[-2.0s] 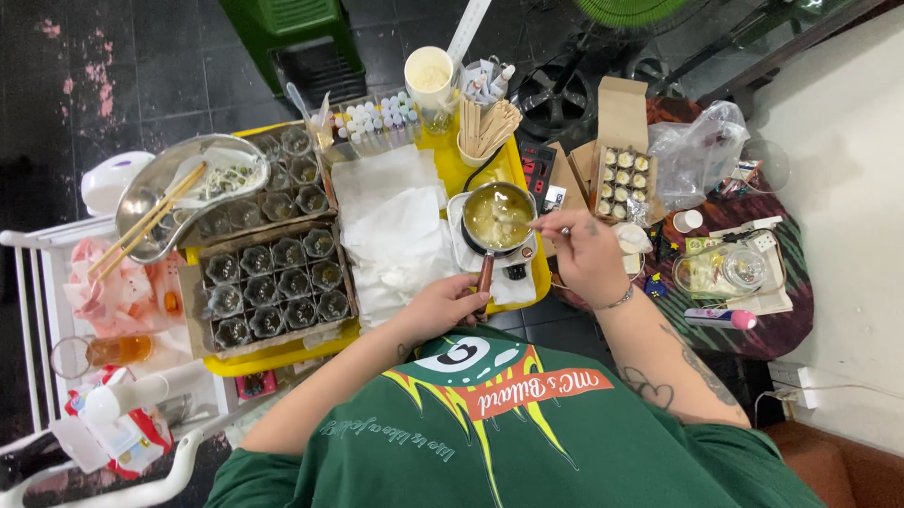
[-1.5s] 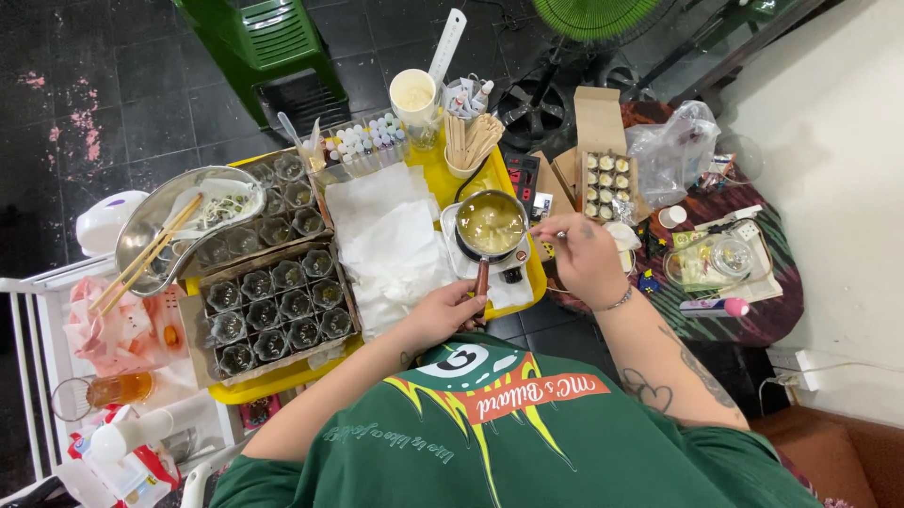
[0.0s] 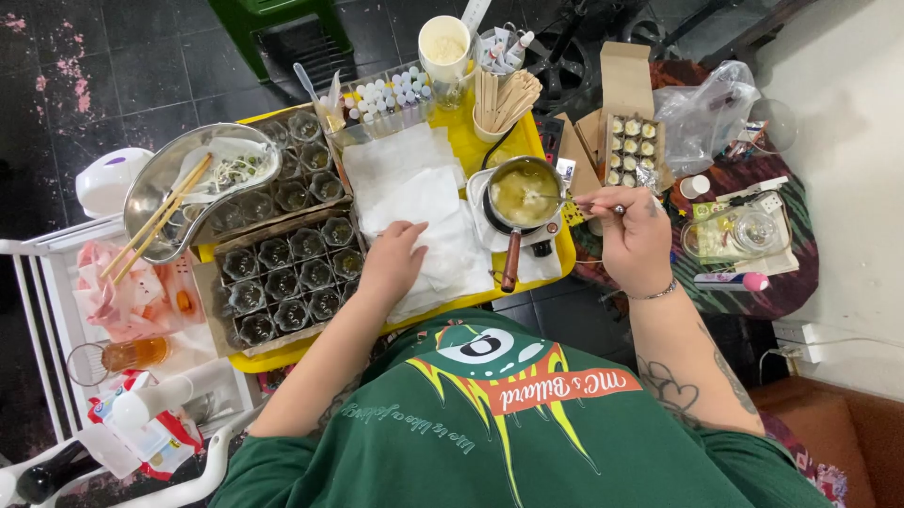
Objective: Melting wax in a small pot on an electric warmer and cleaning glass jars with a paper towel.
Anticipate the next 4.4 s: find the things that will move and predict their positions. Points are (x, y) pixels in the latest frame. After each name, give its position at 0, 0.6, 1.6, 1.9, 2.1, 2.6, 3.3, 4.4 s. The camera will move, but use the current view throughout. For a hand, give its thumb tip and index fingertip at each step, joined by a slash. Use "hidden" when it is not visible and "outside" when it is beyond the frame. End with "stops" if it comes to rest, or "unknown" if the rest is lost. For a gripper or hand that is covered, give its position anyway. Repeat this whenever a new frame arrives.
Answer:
thin metal stirring spoon: (571, 202) (581, 198) (567, 197) (569, 194) (569, 194) (576, 194) (568, 190) (541, 189)
left hand: (423, 249)/(425, 225) (433, 260)/(440, 239) (439, 272)/(462, 252) (453, 268)/(460, 256) (482, 272)/(480, 260) (493, 272)/(514, 256) (472, 240)/(487, 246) (502, 284)/(506, 274)
right hand: (597, 203)/(603, 204) (612, 200)/(620, 201) (583, 198)/(587, 194) (591, 192)/(597, 191) (593, 192)/(601, 191) (601, 196)/(607, 196) (588, 190)/(589, 186) (561, 182)/(562, 179)

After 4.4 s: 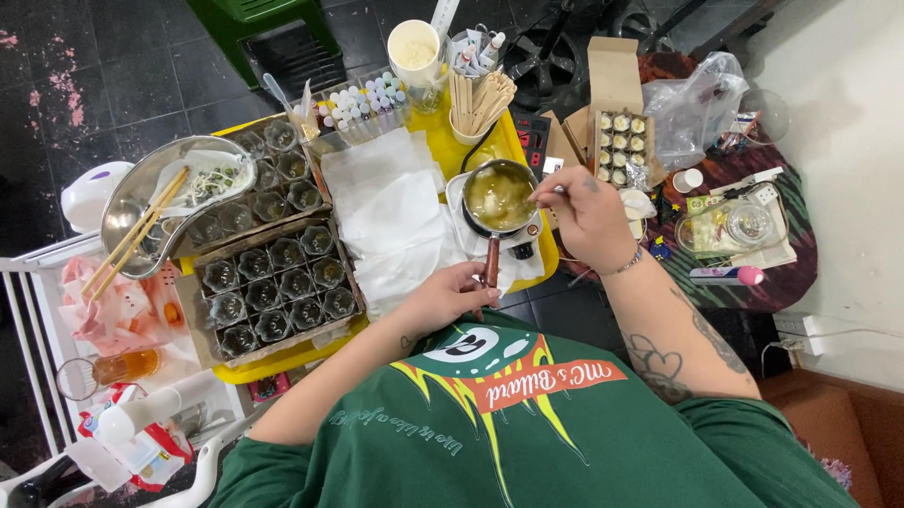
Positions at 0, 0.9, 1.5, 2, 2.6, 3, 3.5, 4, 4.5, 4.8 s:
thin metal stirring spoon: (528, 200) (505, 198) (507, 196) (514, 192) (509, 183) (533, 203) (493, 207) (516, 188) (491, 218) (493, 187)
left hand: (494, 294)/(498, 283) (480, 279)/(475, 268) (418, 260)/(410, 219) (433, 261)/(419, 217) (442, 248)/(422, 210) (485, 261)/(487, 271) (501, 279)/(498, 281) stops
right hand: (548, 192)/(548, 189) (521, 195)/(522, 195) (533, 192)/(532, 191) (540, 186)/(542, 185) (533, 176)/(533, 176) (548, 192)/(552, 190) (503, 207)/(501, 202) (534, 181)/(532, 178) (502, 219)/(500, 216) (502, 181)/(504, 178)

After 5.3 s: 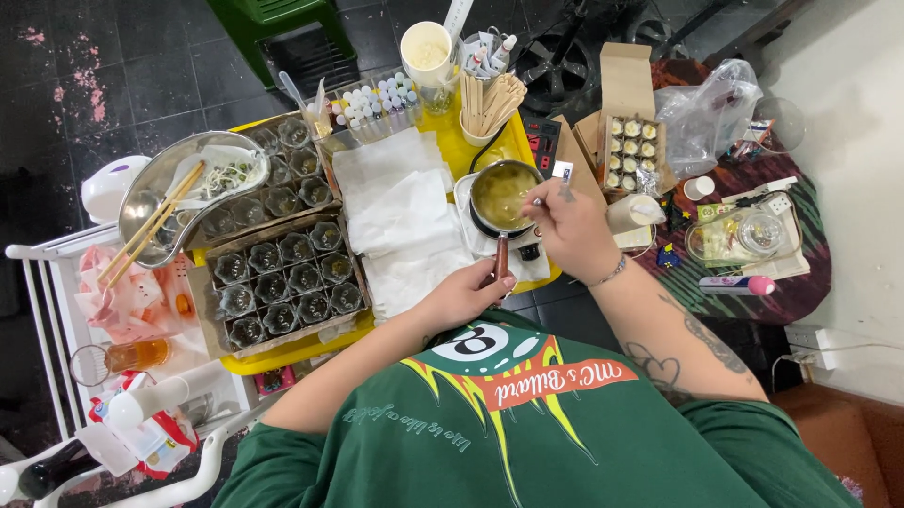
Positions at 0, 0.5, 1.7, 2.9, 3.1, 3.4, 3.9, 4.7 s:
thin metal stirring spoon: (523, 207) (509, 184) (524, 204) (499, 205) (497, 198) (522, 193) (512, 197) (531, 198)
right hand: (532, 207)/(533, 202) (528, 177)/(521, 173) (540, 201)/(537, 197) (508, 197)/(511, 199) (509, 188)/(506, 185) (530, 186)/(533, 183) (521, 191)/(520, 189) (544, 196)/(542, 191)

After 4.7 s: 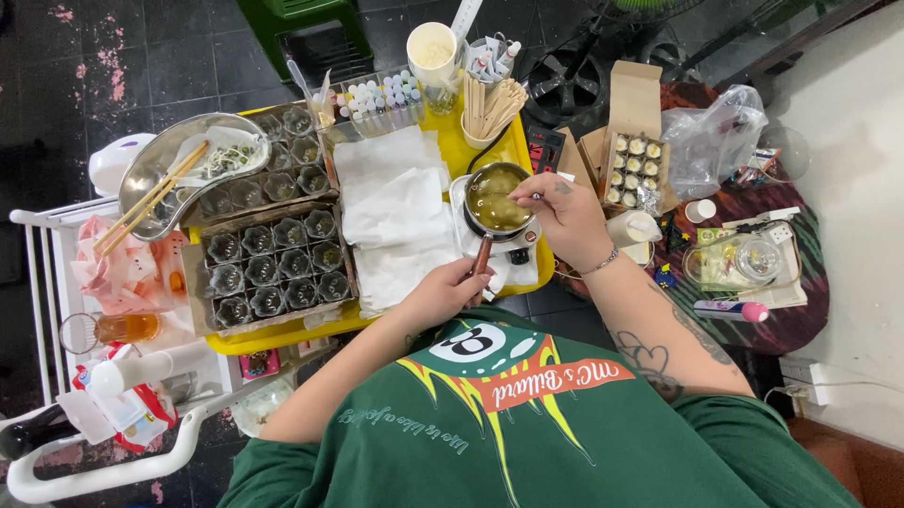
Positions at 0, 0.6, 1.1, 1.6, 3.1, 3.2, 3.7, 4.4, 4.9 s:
small steel pot with wooden handle: (500, 199) (525, 194) (519, 195) (494, 178) stops
thin metal stirring spoon: (511, 200) (533, 207) (541, 198) (528, 193) (543, 199) (542, 199) (540, 197) (523, 202) (513, 182)
left hand: (487, 278)/(492, 277) (493, 269)/(505, 265) (493, 270)/(502, 265) (444, 239)/(446, 234) (471, 282)/(478, 273) (480, 289)/(487, 266) (459, 288)/(469, 276) (439, 239)/(433, 195) (437, 233)/(431, 195)
right hand: (524, 199)/(522, 194) (546, 203)/(544, 203) (553, 196)/(555, 192) (545, 194)/(543, 194) (564, 202)/(564, 202) (564, 202)/(566, 203) (559, 201)/(562, 199) (538, 203)/(538, 202) (531, 186)/(533, 184)

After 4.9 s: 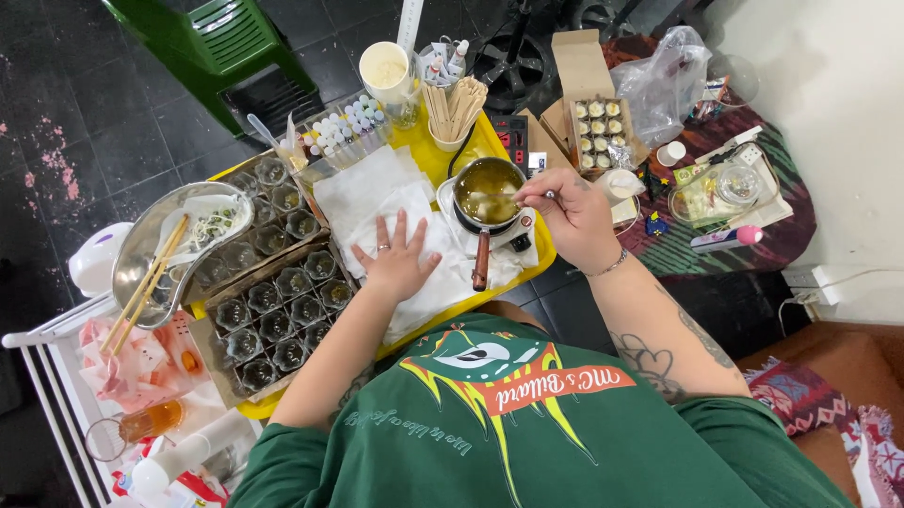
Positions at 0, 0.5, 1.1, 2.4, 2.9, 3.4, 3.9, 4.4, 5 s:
small steel pot with wooden handle: (490, 195) (490, 195) (490, 195) (465, 208) stops
thin metal stirring spoon: (511, 196) (509, 196) (505, 207) (474, 204) (472, 214) (478, 202) (471, 212) (477, 214) (477, 223)
left hand: (439, 258)/(422, 221) (426, 272)/(407, 230) (435, 283)/(418, 246) (467, 287)/(468, 287) stops
right hand: (530, 196)/(532, 194) (523, 194)/(522, 188) (523, 202)/(522, 199) (484, 201)/(479, 198) (484, 214)/(481, 213) (492, 203)/(486, 199) (483, 211)/(480, 212) (488, 213)/(484, 210) (493, 222)/(480, 214)

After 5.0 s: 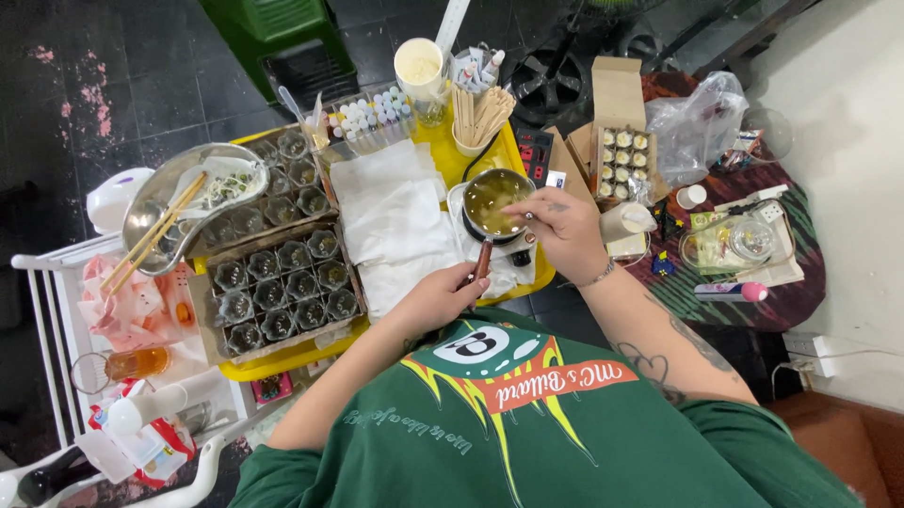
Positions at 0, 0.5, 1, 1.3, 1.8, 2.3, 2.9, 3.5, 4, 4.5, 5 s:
small steel pot with wooden handle: (499, 205) (509, 201) (513, 202) (516, 199) (517, 200) (510, 203) (507, 207) (493, 199) (496, 187) stops
thin metal stirring spoon: (506, 217) (518, 218) (534, 210) (517, 213) (531, 207) (530, 203) (528, 212) (518, 188) (517, 196) (527, 192) (515, 173)
left hand: (487, 283)/(485, 281) (497, 280)/(497, 278) (500, 278)/(493, 278) (502, 280)/(498, 278) (506, 281)/(502, 281) (505, 283)/(501, 280) (508, 286)/(503, 283) (479, 273)/(487, 274) (473, 260)/(484, 256) stops
right hand: (521, 219)/(510, 209) (528, 223)/(521, 214) (544, 217)/(536, 211) (530, 222)/(516, 211) (541, 215)/(531, 207) (541, 207)/(532, 196) (534, 217)/(527, 204) (528, 192)/(519, 183) (525, 197)/(513, 192) (539, 194)/(528, 189) (526, 172)/(514, 163)

